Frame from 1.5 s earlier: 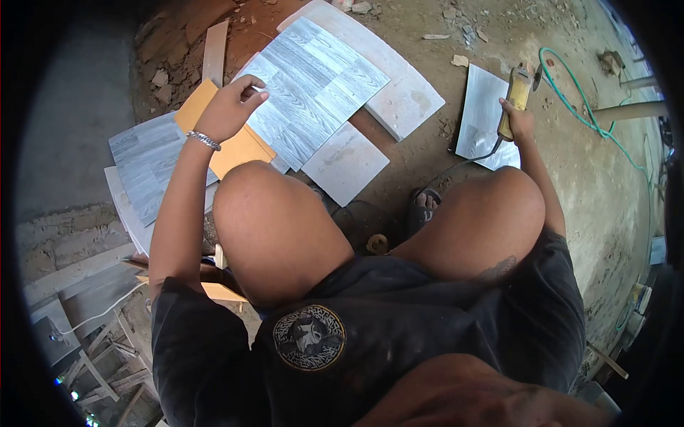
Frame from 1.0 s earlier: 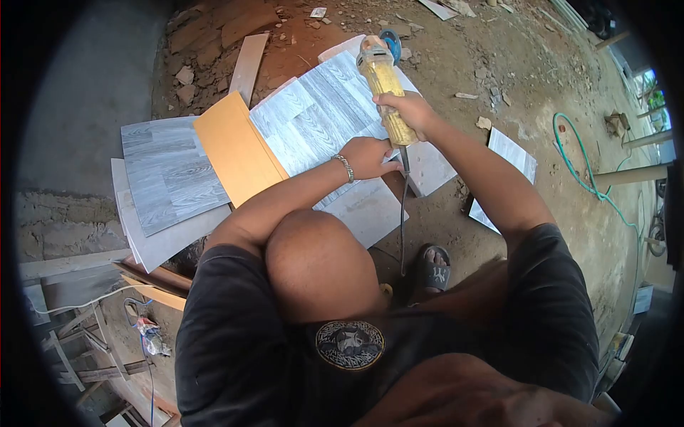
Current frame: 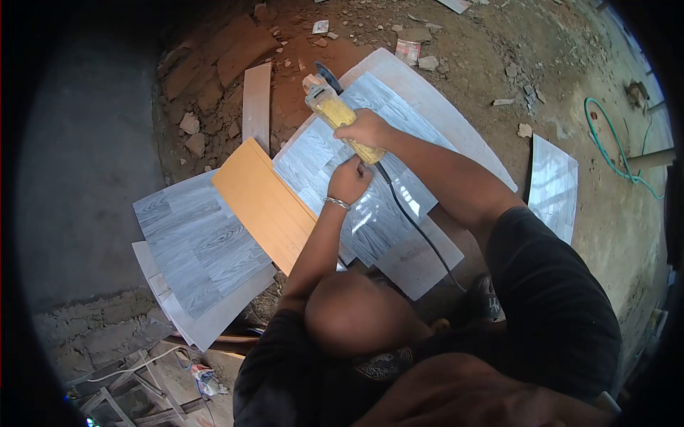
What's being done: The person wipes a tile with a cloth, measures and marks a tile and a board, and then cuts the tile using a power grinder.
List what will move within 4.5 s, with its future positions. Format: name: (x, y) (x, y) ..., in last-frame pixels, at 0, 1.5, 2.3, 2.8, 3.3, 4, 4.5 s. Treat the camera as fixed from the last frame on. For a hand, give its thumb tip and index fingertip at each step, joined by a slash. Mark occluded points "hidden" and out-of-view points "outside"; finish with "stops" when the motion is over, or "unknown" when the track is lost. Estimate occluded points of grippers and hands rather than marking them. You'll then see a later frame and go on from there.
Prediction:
yellow angle grinder: (342, 120) (348, 131) (348, 129) (348, 129) (349, 130) (353, 134) (359, 138)
left hand: (368, 164)/(362, 165) (340, 127)/(344, 128) (341, 127)/(341, 131) (338, 126)/(345, 129) (339, 128)/(345, 132) (343, 131)/(348, 134) (351, 136)/(352, 138)
right hand: (336, 137)/(352, 130) (345, 148)/(360, 138) (344, 149)/(360, 137) (344, 149)/(360, 138) (346, 150)/(363, 139) (350, 154)/(367, 141) (355, 159)/(371, 148)

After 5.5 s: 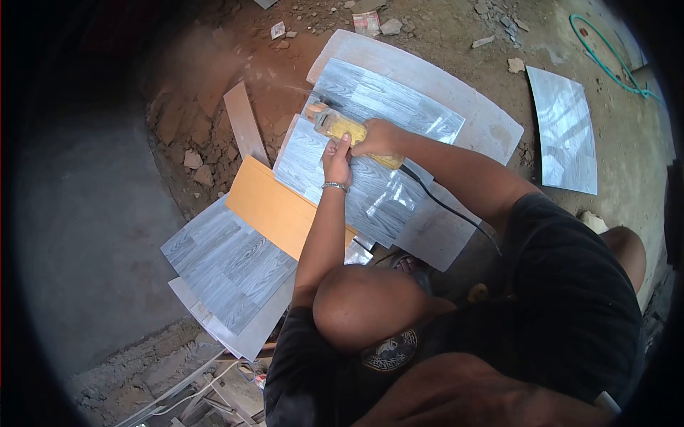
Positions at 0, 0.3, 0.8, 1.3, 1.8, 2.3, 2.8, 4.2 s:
yellow angle grinder: (355, 135) (359, 136) (367, 139) (374, 142) (382, 148) (390, 153) (395, 157) (410, 166)
left hand: (345, 134)/(345, 137) (349, 135)/(349, 139) (356, 139)/(355, 141) (362, 142)/(361, 150) (373, 147)/(371, 149) (381, 152)/(379, 154) (384, 230)/(366, 175) unknown
right hand: (355, 154)/(370, 138) (359, 156)/(373, 140) (366, 160)/(380, 144) (374, 165)/(386, 149) (382, 170)/(393, 152) (390, 177)/(402, 158) (399, 177)/(407, 159) (415, 188)/(422, 169)

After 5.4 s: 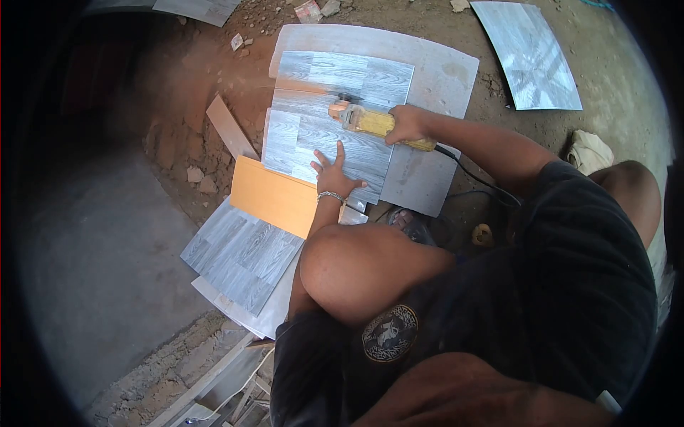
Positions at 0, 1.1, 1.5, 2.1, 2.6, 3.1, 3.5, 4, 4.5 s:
yellow angle grinder: (383, 126) (400, 130) (408, 132) (419, 136) (427, 139) (446, 144) (359, 112) (291, 105) (291, 105)
right hand: (390, 143)/(397, 126) (408, 149)/(413, 132) (416, 152)/(421, 134) (426, 157)/(432, 138) (435, 159)/(439, 140) (455, 170)/(459, 152) (368, 133)/(374, 116) (295, 120)/(304, 102) (292, 122)/(307, 103)

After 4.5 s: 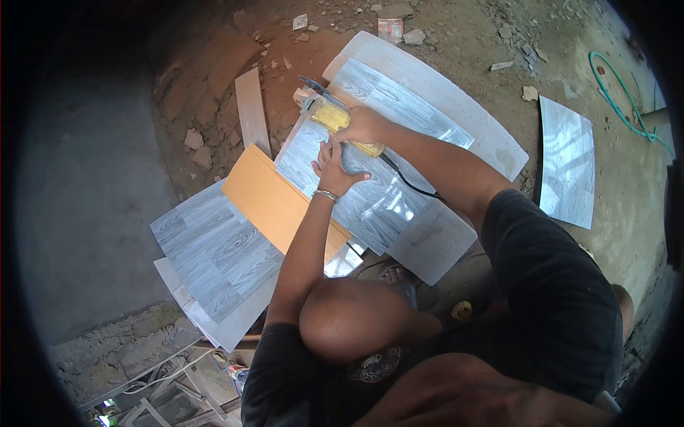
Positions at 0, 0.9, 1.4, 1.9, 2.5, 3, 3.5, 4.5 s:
yellow angle grinder: (339, 121) (339, 122) (339, 122) (347, 128) (361, 137) (370, 142) (385, 154) (401, 165)
right hand: (334, 140)/(354, 125) (334, 138)/(352, 123) (337, 142)/(354, 131) (343, 148)/(363, 135) (357, 159)/(378, 142) (367, 165)/(385, 150) (384, 176)/(398, 165) (402, 188)/(414, 177)

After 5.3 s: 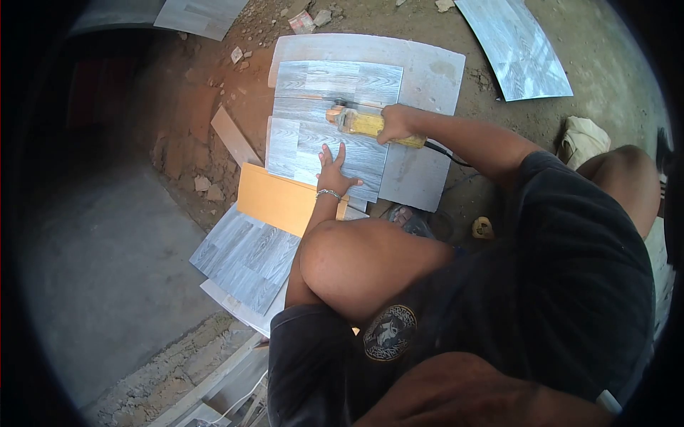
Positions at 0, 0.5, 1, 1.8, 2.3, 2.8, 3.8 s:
yellow angle grinder: (374, 126) (390, 129) (404, 132) (421, 137) (387, 129) (390, 129) (407, 132)
right hand: (382, 141)/(392, 127) (399, 147)/(406, 131) (412, 149)/(420, 135) (430, 156)/(434, 138) (395, 145)/(404, 130) (397, 145)/(403, 129) (416, 151)/(423, 134)

